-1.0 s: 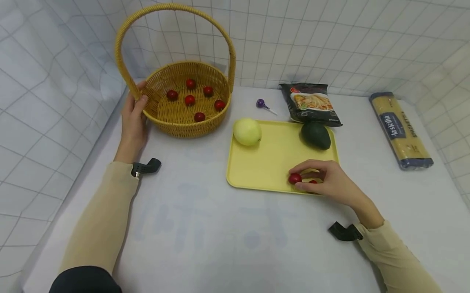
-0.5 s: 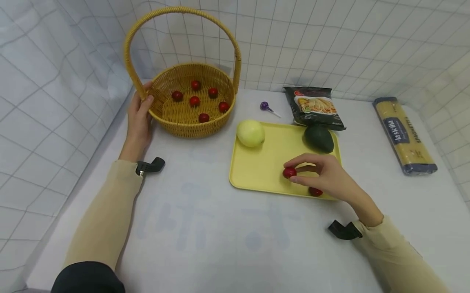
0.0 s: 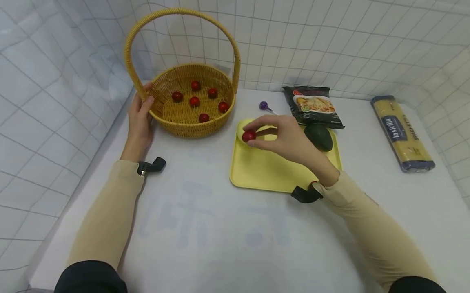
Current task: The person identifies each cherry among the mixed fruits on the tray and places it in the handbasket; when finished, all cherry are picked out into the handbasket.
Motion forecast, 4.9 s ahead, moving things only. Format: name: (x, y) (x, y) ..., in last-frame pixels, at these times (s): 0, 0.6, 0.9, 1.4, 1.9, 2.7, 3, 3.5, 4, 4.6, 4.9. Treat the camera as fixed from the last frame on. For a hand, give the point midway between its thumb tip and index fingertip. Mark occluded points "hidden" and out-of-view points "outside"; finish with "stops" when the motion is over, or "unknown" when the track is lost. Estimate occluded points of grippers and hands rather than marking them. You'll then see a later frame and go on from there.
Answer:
dark red cherry: (249, 136) (196, 116) (179, 116) (176, 109) (178, 100) stops
red cherry with a green stem: (315, 186) (315, 186) (315, 186) (315, 186) (315, 186) (315, 186) (315, 186) (315, 186) (313, 186) (304, 176) (283, 153)
right hand: (240, 138) (187, 115) (170, 117) (168, 103) (211, 107) (273, 148) (289, 159) (300, 171) (300, 184) (293, 176) (272, 155)

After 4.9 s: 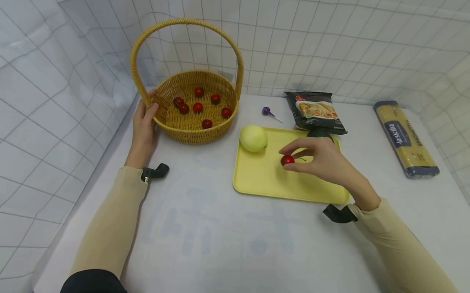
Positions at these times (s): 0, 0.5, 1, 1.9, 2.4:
red cherry with a green stem: (287, 161) (236, 131) (200, 124) (177, 122) (177, 122)
right hand: (276, 162) (224, 131) (188, 124) (217, 120) (265, 139)

